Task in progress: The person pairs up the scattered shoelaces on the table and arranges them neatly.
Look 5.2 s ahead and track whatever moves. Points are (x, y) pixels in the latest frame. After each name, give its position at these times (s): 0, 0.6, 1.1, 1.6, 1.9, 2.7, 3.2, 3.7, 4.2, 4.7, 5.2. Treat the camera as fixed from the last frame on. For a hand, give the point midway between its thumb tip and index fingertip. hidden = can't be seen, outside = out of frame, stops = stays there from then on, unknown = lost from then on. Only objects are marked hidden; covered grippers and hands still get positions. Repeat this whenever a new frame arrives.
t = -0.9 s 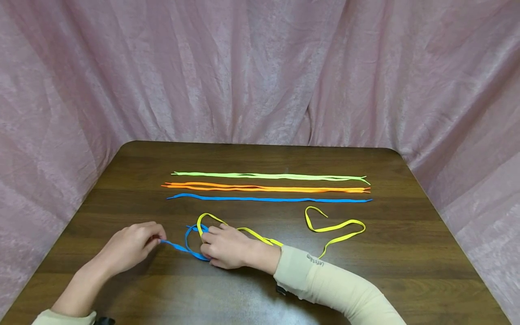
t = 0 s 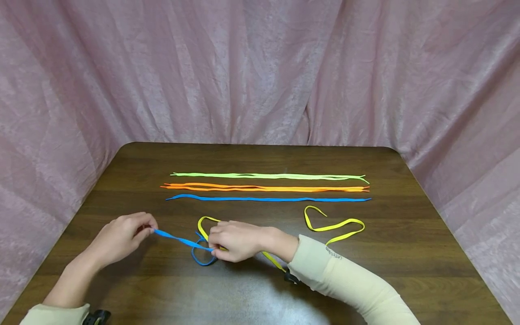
blue shoelace: (206, 249) (221, 223) (224, 217) (228, 212) (229, 210) (252, 207) (256, 203) (258, 203) (260, 204) (264, 201) (265, 202)
left hand: (153, 231) (123, 220) (122, 217) (121, 217) (119, 217) (141, 209) (148, 204) (152, 203) (157, 202) (162, 199) (163, 200)
right hand: (215, 251) (238, 230) (254, 220) (279, 211) (293, 208) (330, 203) (347, 201) (353, 203) (357, 201) (360, 199) (361, 200)

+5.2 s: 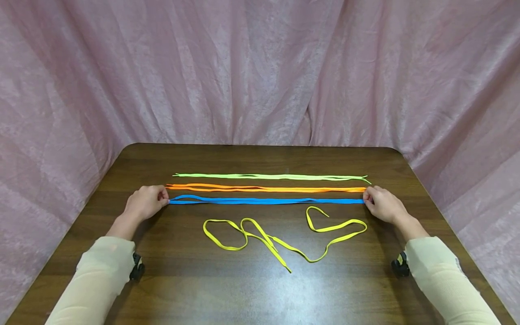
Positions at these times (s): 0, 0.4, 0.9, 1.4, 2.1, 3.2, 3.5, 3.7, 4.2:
left hand: (165, 201) (167, 201) (165, 201) (168, 199) (201, 199) (246, 213) (261, 223) (270, 228) (279, 239)
right hand: (363, 201) (363, 201) (362, 198) (359, 197) (329, 201) (315, 208) (318, 204) stops

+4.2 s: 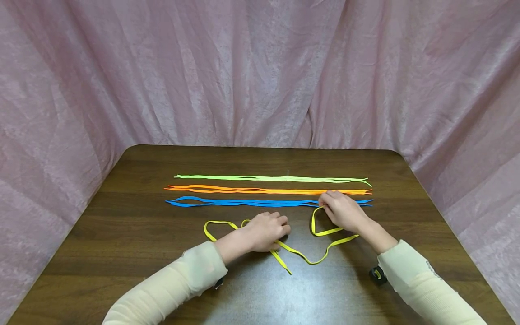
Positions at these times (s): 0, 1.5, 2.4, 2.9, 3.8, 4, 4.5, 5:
yellow shoelace: (339, 241) (326, 239) (281, 233) (272, 208) (267, 215) stops
left hand: (279, 240) (250, 208) (184, 197) (172, 205) (162, 211) stops
right hand: (320, 206) (335, 201) (365, 206) (366, 212) stops

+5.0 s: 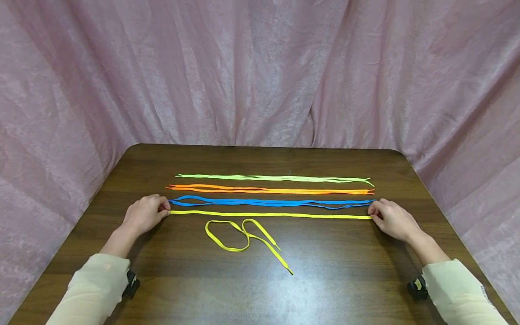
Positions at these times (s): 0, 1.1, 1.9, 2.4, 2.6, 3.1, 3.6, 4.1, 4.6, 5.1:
yellow shoelace: (216, 240) (216, 240) (216, 240) (216, 240) (216, 240) (220, 247) (223, 250) (226, 255) (233, 251) (230, 231)
left hand: (167, 211) (182, 212) (202, 215) (221, 213) (230, 215) (252, 221) (255, 225) (253, 220) (235, 212) (209, 210)
right hand: (367, 216) (327, 212) (292, 243) (280, 260) (280, 260) (286, 252) (285, 249) (288, 245) (306, 235) (322, 234)

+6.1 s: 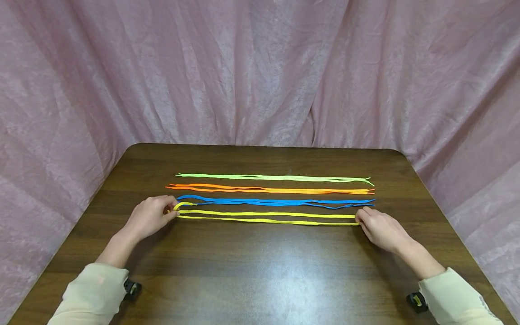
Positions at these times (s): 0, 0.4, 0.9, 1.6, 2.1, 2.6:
yellow shoelace: (258, 220) (261, 219) (266, 219) (271, 219) stops
right hand: (357, 222) (363, 222) (368, 221) (376, 220) stops

